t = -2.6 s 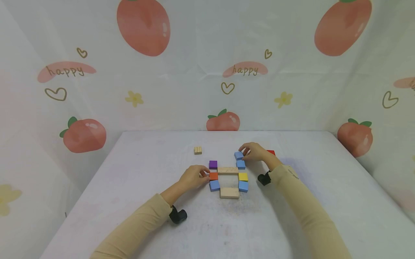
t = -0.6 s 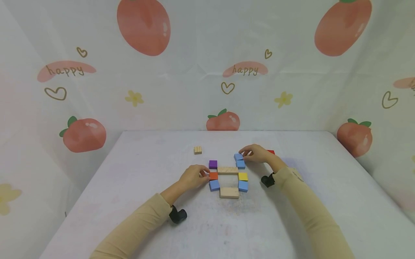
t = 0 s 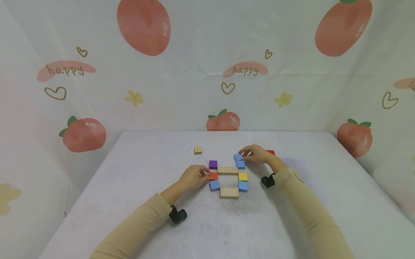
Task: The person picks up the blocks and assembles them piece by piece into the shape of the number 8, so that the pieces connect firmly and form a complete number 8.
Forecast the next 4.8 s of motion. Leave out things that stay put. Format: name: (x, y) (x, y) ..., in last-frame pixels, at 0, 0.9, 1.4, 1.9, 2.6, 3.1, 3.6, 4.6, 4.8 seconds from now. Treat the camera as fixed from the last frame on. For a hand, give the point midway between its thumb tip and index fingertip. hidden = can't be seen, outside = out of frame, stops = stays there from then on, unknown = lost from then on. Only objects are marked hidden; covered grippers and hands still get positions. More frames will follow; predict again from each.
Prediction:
small square natural wood block: (198, 150) (198, 150) (198, 150) (198, 150) (199, 150) (204, 152) (208, 153) (213, 155) (213, 156)
left hand: (208, 177) (202, 169) (193, 151) (195, 150) (195, 151) (200, 152) (204, 153) (210, 156) (210, 156)

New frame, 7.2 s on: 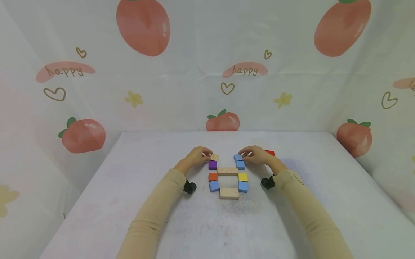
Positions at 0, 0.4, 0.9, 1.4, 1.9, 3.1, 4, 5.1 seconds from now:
red rectangular block: (270, 153) (270, 153) (270, 153) (270, 153) hidden (266, 153) (266, 153) (256, 148)
right hand: (240, 158) (239, 158) (239, 158) (240, 158) (251, 153) (266, 153) (265, 154) (254, 149)

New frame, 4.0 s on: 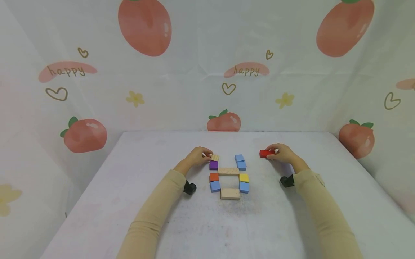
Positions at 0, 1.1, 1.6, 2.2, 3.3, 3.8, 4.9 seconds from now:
red rectangular block: (267, 153) (257, 148) (252, 147) (241, 146) (229, 150) (227, 151) (225, 154)
right hand: (266, 154) (255, 149) (250, 148) (240, 147) (227, 151) (225, 152) (224, 155)

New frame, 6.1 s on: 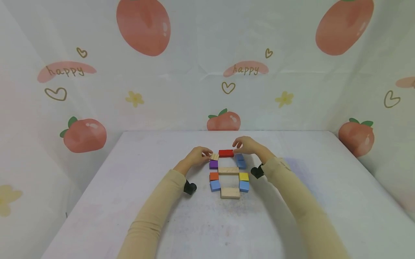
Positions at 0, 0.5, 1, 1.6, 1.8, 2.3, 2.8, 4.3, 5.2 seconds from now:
right hand: (232, 150) (238, 155) (238, 157) (238, 157) (238, 157) (238, 157) (238, 157) (229, 153) (229, 154)

